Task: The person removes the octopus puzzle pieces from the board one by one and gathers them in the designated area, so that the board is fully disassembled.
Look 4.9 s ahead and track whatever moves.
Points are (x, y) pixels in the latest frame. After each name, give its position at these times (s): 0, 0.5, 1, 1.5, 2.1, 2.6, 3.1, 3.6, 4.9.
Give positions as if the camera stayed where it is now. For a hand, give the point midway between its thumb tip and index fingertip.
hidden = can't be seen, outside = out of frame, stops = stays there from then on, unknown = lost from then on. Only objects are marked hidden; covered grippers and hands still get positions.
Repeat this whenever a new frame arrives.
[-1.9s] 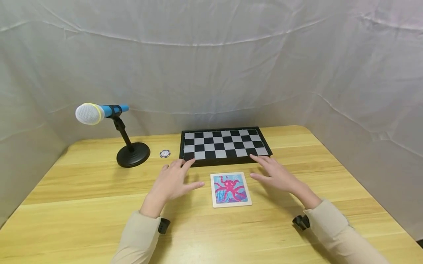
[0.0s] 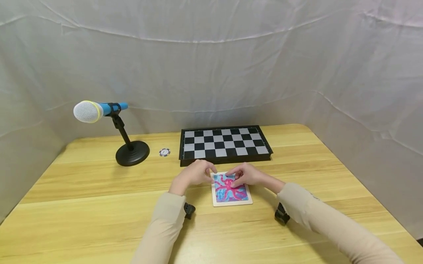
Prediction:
left hand: (217, 177) (218, 177) (217, 180) (217, 180) (216, 180) (216, 180) (216, 179) (218, 175) (212, 167)

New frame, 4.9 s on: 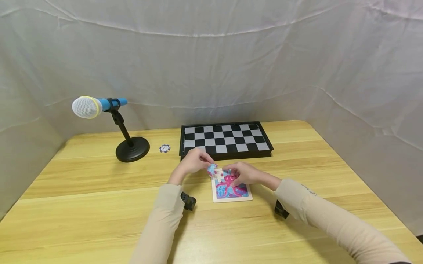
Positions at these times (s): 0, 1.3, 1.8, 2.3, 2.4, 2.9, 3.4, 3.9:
blue and pink jigsaw piece: (212, 170) (177, 169) (169, 171) stops
left hand: (213, 164) (177, 163) (169, 164) (166, 165) (166, 165) (166, 165) (174, 163) (188, 163)

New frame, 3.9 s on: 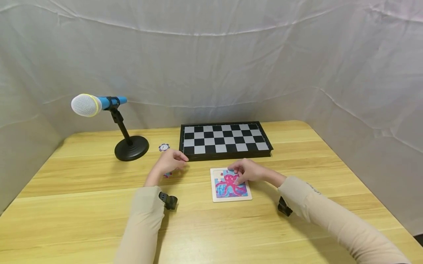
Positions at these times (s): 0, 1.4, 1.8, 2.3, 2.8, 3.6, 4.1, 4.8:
left hand: (187, 162) (221, 171) stops

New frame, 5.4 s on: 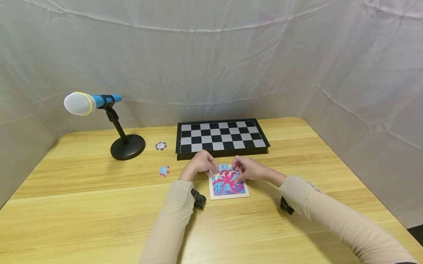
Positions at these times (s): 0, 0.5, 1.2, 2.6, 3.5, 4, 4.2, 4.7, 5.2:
blue jigsaw piece with pink arch: (224, 168) (220, 167) (204, 166) (180, 167) stops
left hand: (218, 170) (214, 168) (199, 166) (175, 168) (173, 168) (180, 165) (184, 163) (197, 162) (215, 164)

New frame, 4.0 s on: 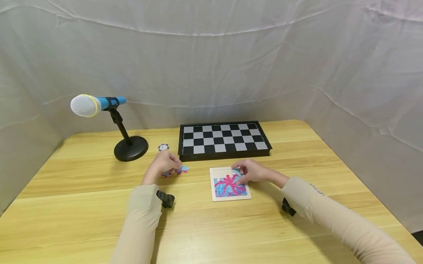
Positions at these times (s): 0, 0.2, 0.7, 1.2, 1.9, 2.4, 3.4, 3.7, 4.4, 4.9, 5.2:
left hand: (182, 166) (186, 164) (200, 164) (217, 166) (228, 173) (232, 175) (233, 175) (234, 175) stops
right hand: (235, 176) (235, 176) (238, 176) (239, 177) (240, 177) (240, 177) (244, 183) stops

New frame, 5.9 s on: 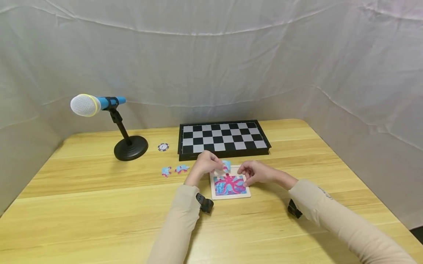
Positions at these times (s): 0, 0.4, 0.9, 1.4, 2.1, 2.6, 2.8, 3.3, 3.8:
mostly blue jigsaw corner piece: (226, 166) (219, 164) (209, 164) (200, 164) (198, 168) (199, 168) (201, 168) hidden hidden
left hand: (224, 167) (217, 165) (206, 166) (199, 166) (196, 170) (199, 166) (203, 166) (211, 171) (216, 178)

